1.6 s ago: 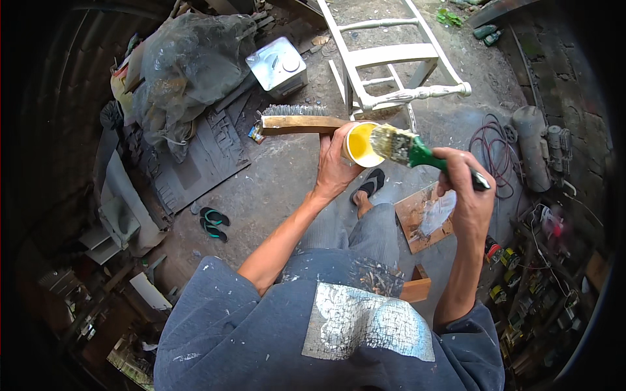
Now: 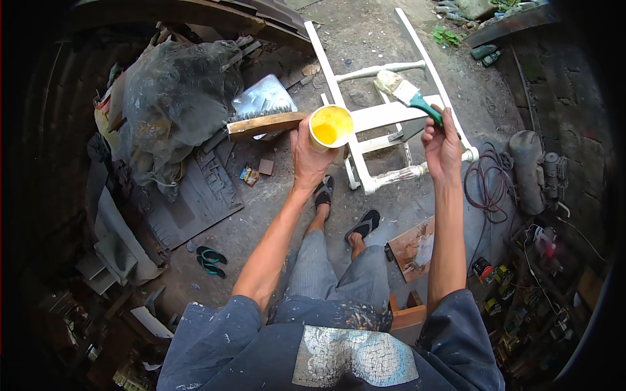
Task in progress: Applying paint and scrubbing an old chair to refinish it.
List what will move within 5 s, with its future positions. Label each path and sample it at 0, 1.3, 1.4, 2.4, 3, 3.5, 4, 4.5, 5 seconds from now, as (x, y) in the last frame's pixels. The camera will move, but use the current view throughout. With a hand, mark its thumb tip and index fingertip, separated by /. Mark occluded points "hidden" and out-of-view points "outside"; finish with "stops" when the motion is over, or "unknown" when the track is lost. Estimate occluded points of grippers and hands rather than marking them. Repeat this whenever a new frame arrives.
yellow striped paper cup: (330, 128) (288, 168) (288, 168) (286, 170) (283, 171) (301, 178) (351, 224) (382, 247) (368, 239)
green-handled paintbrush: (413, 99) (370, 80) (350, 86) (432, 81) (401, 79) (414, 85) (433, 223) (398, 266) (401, 247)
wooden wire brush: (271, 123) (238, 166) (237, 166) (237, 165) (236, 166) (252, 167) (304, 204) (343, 229) (329, 227)
left hand: (339, 145)/(319, 115) (301, 181)/(279, 157) (301, 181)/(280, 157) (299, 183)/(278, 158) (301, 182)/(278, 160) (311, 190)/(294, 166) (353, 233)/(346, 208) (383, 257)/(380, 235) (374, 247)/(367, 228)
right hand: (448, 113)/(431, 108) (364, 87)/(372, 81) (349, 94)/(357, 85) (426, 77)/(431, 77) (396, 87)/(402, 84) (411, 99)/(412, 93) (464, 225)/(452, 219) (397, 273)/(400, 263) (423, 241)/(413, 242)

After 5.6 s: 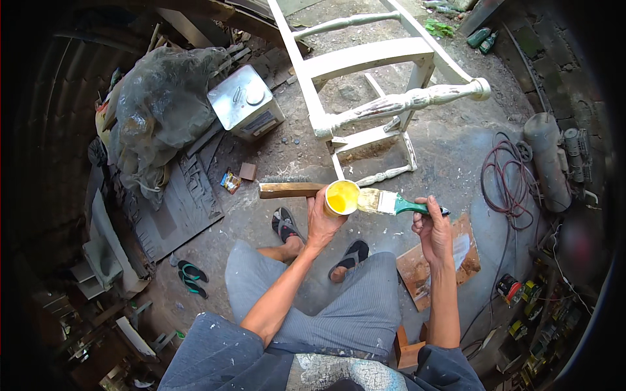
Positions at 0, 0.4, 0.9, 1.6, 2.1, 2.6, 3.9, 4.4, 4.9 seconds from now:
yellow striped paper cup: (341, 198) (338, 174) (310, 173) (293, 184) (295, 184) (292, 185) (290, 174) (295, 172) (298, 167)
green-handled paintbrush: (399, 204) (392, 166) (370, 113) (354, 112) (356, 107) (380, 104) (354, 20) (362, 21) (388, 106)
wooden wire brush: (295, 190) (296, 175) (276, 184) (264, 203) (267, 201) (265, 202) (263, 194) (267, 192) (268, 187)
left hand: (350, 211)/(335, 186) (350, 186)/(331, 168) (326, 181)/(306, 170) (310, 186)/(291, 179) (312, 187)/(294, 179) (309, 188)/(291, 181) (307, 176)/(288, 172) (311, 175)/(294, 169) (317, 171)/(299, 162)
right hand: (433, 197)/(419, 201) (421, 164)/(407, 165) (375, 112)/(374, 111) (352, 124)/(354, 116) (355, 110)/(354, 104) (374, 106)/(379, 103) (354, 58)/(353, 54) (360, 53)/(360, 47) (389, 120)/(388, 115)

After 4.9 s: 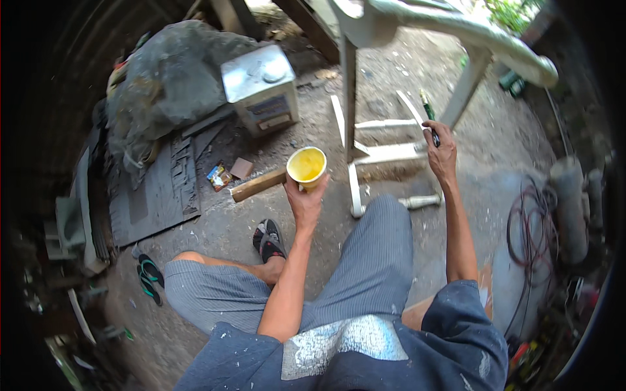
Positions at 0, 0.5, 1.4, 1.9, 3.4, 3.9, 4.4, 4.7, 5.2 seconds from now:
yellow striped paper cup: (306, 167) (357, 187) (402, 197) (436, 236) (447, 286) (473, 301) (469, 306) stops
green-handled paintbrush: (429, 114) (451, 172) (428, 196) (437, 243) (440, 321) (456, 348) (468, 320) (469, 311) (470, 314)
wooden wire brush: (261, 184) (306, 177) (373, 161) (439, 198) (451, 252) (478, 270) (473, 264) (460, 252) (448, 270)
left hand: (330, 177)/(309, 162) (369, 202)/(354, 176) (404, 222)/(405, 189) (426, 257)/(435, 242) (436, 298)/(448, 283) (461, 308)/(478, 294) (449, 305)/(474, 283) (442, 284)/(457, 276) (431, 299)/(442, 282)
right hand: (429, 131)/(428, 125) (456, 182)/(457, 173) (419, 199)/(417, 187) (432, 249)/(438, 239) (445, 329)/(455, 325) (456, 347)/(461, 348) (453, 323)/(461, 321) (454, 316)/(462, 310) (439, 303)/(448, 300)

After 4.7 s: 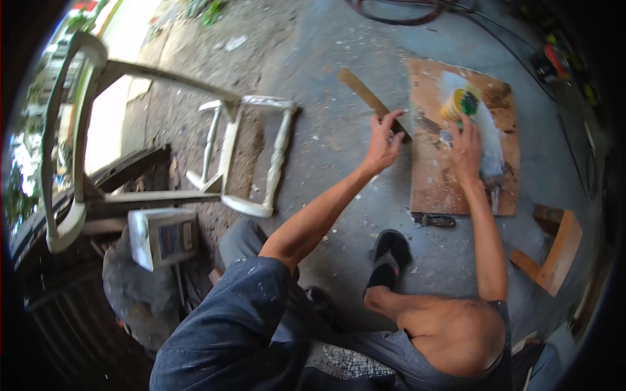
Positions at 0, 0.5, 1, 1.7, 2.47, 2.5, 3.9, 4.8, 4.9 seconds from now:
green-handled paintbrush: (468, 108) (458, 118) stops
wooden wire brush: (370, 99) (379, 128) (414, 126) (357, 105) (281, 199) (285, 193) (273, 160) (291, 150) (300, 109)
left hand: (405, 136)/(402, 112) (409, 166)/(393, 140) (255, 240)/(252, 222) (127, 171)/(110, 187) (113, 185)/(109, 188) (116, 182)/(111, 186) (115, 187)/(108, 191) (119, 175)/(113, 180) (121, 171)/(114, 178)
right hand: (458, 135)/(455, 120) (418, 159)/(423, 141) (421, 158)/(423, 153) (385, 135)/(380, 104) (301, 208)/(283, 195) (306, 199)/(286, 185) (295, 170)/(270, 158) (310, 159)/(289, 147) (313, 133)/(295, 119)

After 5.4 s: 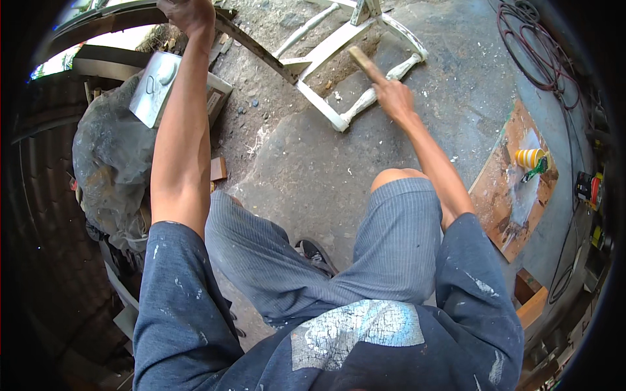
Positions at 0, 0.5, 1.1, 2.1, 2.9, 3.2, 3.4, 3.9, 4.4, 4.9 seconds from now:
wooden wire brush: (368, 66) (383, 70) (366, 100) (345, 116) (358, 110) (375, 69) (366, 101) (387, 77) (408, 56) (382, 50)
right hand: (376, 95)/(369, 72) (387, 96)/(381, 73) (377, 124)/(370, 98) (363, 129)/(355, 107) (366, 130)/(358, 106) (383, 95)/(376, 72) (377, 120)/(371, 99) (388, 101)/(384, 78) (406, 78)/(406, 56) (390, 70)/(389, 50)

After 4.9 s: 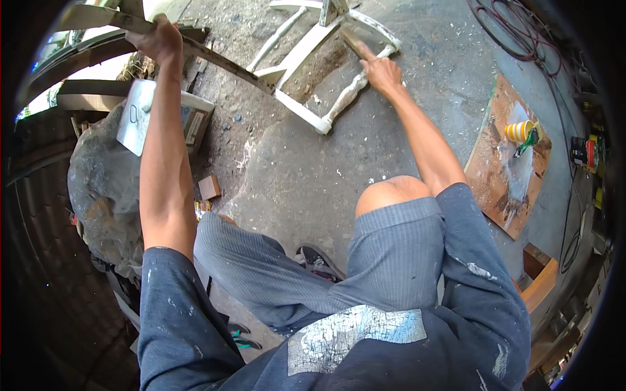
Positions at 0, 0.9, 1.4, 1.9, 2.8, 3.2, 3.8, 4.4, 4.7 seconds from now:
wooden wire brush: (357, 46) (373, 55) (332, 100) (334, 97) (335, 110) (352, 73) (358, 59) (370, 57) (359, 42)
left hand: (163, 14)/(143, 20) (161, 15)/(142, 23) (147, 18)/(128, 20) (142, 22)/(122, 25) (136, 24)/(117, 27) (152, 25)/(135, 31) (150, 28)/(137, 32) (140, 31)/(127, 33) (155, 25)/(138, 27)
right hand: (367, 65)/(364, 45) (381, 77)/(375, 56) (346, 120)/(336, 99) (346, 122)/(333, 101) (348, 132)/(337, 110) (369, 96)/(362, 74) (383, 70)/(364, 54) (387, 71)/(372, 54) (377, 59)/(368, 43)

